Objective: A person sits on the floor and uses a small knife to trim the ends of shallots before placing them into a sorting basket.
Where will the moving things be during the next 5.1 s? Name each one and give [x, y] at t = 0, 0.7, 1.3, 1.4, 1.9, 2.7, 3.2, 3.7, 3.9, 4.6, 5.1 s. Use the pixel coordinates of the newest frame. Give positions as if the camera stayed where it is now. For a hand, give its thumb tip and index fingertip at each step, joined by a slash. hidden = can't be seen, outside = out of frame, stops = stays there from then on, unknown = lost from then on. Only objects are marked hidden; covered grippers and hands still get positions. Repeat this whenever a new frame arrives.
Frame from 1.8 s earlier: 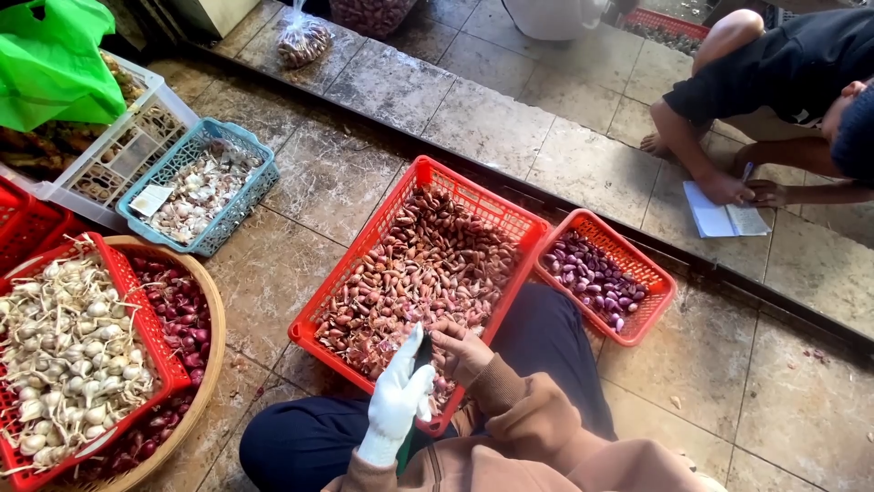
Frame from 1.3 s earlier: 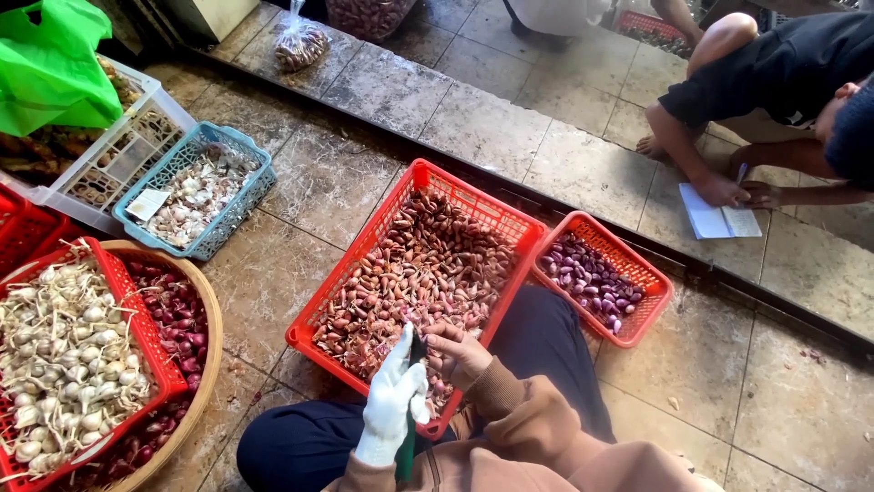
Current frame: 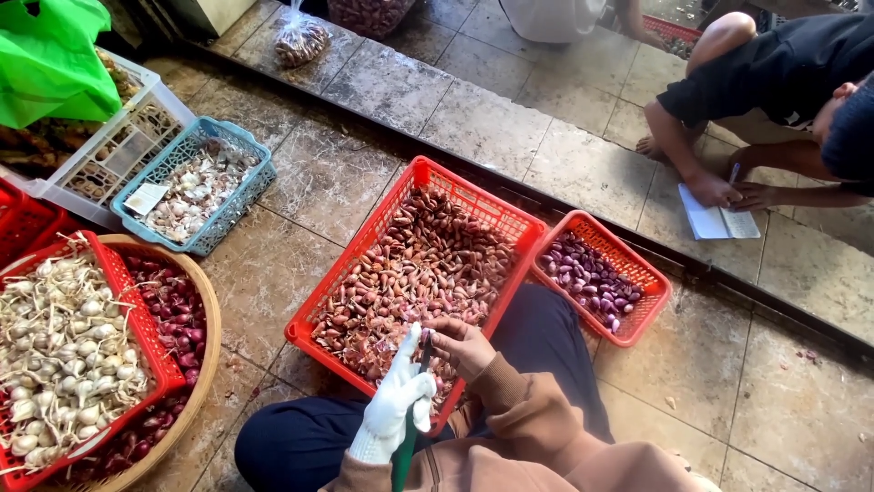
green-handled knife: [411, 417] [411, 409] [403, 404] [402, 404] [406, 417] [385, 412] [381, 417] [382, 412] [384, 416] [411, 406] [407, 401]
shallot: hidden hidden hidden hidden hidden hidden hidden [432, 303] [414, 315] [433, 327] [426, 332]
left hand: [428, 381]/[418, 326] [422, 376]/[413, 331] [404, 365]/[390, 329] [402, 365]/[388, 329] [418, 387]/[400, 331] [391, 384]/[382, 348] [379, 372]/[376, 349] [385, 374]/[370, 339] [385, 371]/[371, 338] [427, 372]/[426, 323] [408, 361]/[381, 323]
right hand: [434, 339]/[426, 324] [431, 338]/[423, 326] [430, 342]/[419, 331] [428, 341]/[421, 327] [430, 341]/[426, 328] [588, 278]/[579, 275] [443, 286]/[450, 259] [435, 314]/[424, 299] [422, 324]/[407, 310] [436, 344]/[434, 320] [433, 332]/[428, 320]

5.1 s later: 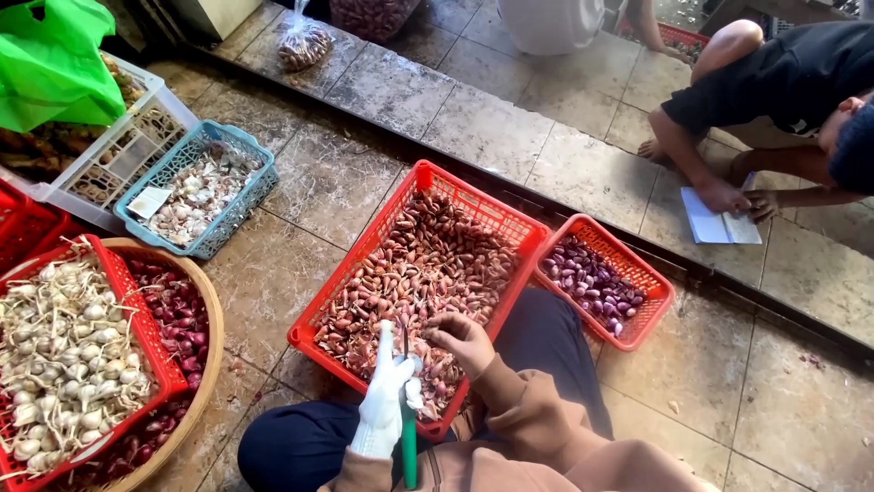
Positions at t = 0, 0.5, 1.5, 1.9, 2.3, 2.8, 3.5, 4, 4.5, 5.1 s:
left hand: [410, 364]/[382, 326] [430, 375]/[422, 324] [416, 373]/[407, 333] [426, 380]/[410, 331] [424, 377]/[415, 329] [423, 377]/[414, 337] [426, 384]/[419, 342] [416, 375]/[412, 336] [424, 381]/[412, 332] [415, 374]/[405, 333]
right hand: [435, 335]/[430, 323] [438, 338]/[438, 327] [430, 354]/[424, 344] [432, 339]/[433, 333] [428, 344]/[424, 328] [425, 352]/[422, 343] [429, 350]/[430, 342] [429, 349]/[418, 338] [428, 345]/[427, 330] [428, 347]/[419, 332]

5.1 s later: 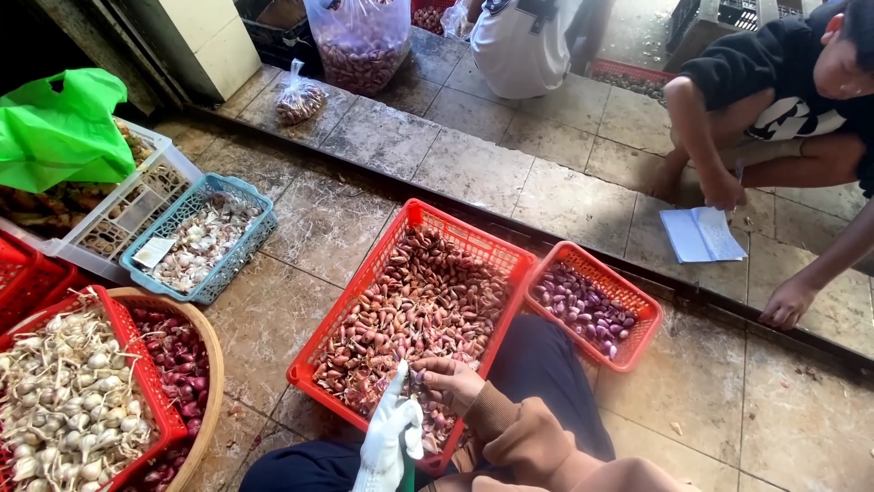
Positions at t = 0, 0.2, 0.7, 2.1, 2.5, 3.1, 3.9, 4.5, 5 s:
green-handled knife: [408, 440] [410, 440] [396, 439] [410, 441] [380, 446] [378, 444] [403, 440] [405, 444] [411, 438]
shallot: [417, 376] [420, 376] [419, 376] [432, 359] hidden hidden hidden hidden hidden
shallot: hidden hidden hidden hidden hidden [435, 331] [420, 364] [406, 375] [420, 372]
left hand: [412, 407]/[402, 366] [418, 410]/[408, 367] [398, 402]/[383, 364] [417, 412]/[411, 367] [380, 402]/[371, 373] [375, 400]/[370, 374] [415, 403]/[415, 359] [400, 390]/[399, 361] [419, 402]/[408, 356]
right hand: [424, 379]/[416, 365] [424, 380]/[416, 364] [425, 383]/[415, 366] [447, 358]/[448, 346] [530, 300]/[538, 284] [436, 340]/[425, 328] [425, 369]/[424, 358] [416, 381]/[406, 369] [424, 371]/[423, 357]

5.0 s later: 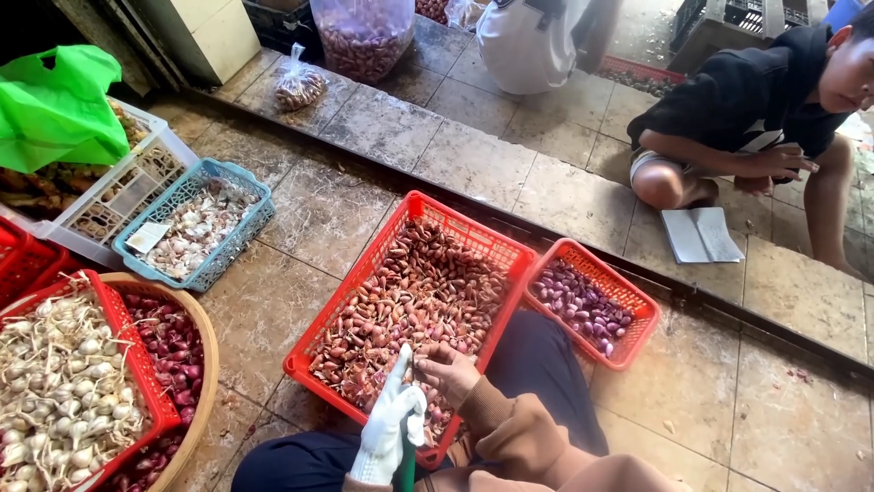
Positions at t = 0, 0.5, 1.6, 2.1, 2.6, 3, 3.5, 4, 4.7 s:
green-handled knife: [408, 430] [408, 430] [391, 423] [412, 427] [411, 435] [413, 424] [414, 427] [416, 424] [419, 418]
left hand: [418, 395]/[406, 349] [418, 398]/[408, 356] [401, 387]/[376, 342] [428, 403]/[416, 350] [411, 393]/[414, 369] [421, 403]/[419, 362] stops
right hand: [422, 364]/[421, 350] [421, 368]/[423, 357] [426, 367]/[419, 354] [428, 365]/[422, 354] [421, 385]/[415, 376] [427, 374]/[429, 364] [428, 369]/[430, 360] stops

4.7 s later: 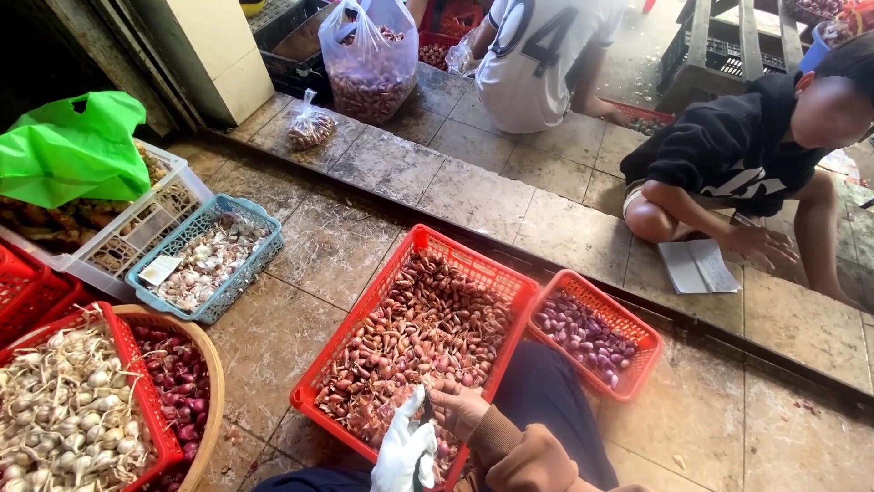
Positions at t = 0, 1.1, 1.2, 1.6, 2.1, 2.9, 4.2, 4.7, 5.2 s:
green-handled knife: [423, 448] [404, 432] [404, 430] [416, 429] [405, 445] [399, 452] [399, 452] [398, 447] [385, 461]
shallot: [430, 391] [408, 387] [410, 386] [420, 378] [421, 375] [421, 378] [419, 378] [421, 375] hidden
left hand: [426, 431]/[418, 394] [408, 417]/[407, 385] [408, 415]/[406, 381] [421, 419]/[413, 379] [415, 411]/[407, 370] [412, 413]/[407, 364] [409, 412]/[405, 367] [406, 411]/[390, 363] [394, 427]/[383, 380]
right hand: [432, 394]/[434, 388] [415, 388]/[410, 373] [415, 387]/[410, 374] [423, 382]/[419, 368] [428, 381]/[419, 361] [430, 384]/[426, 371] [428, 384]/[417, 359] [432, 376]/[426, 360] [527, 326]/[520, 324]

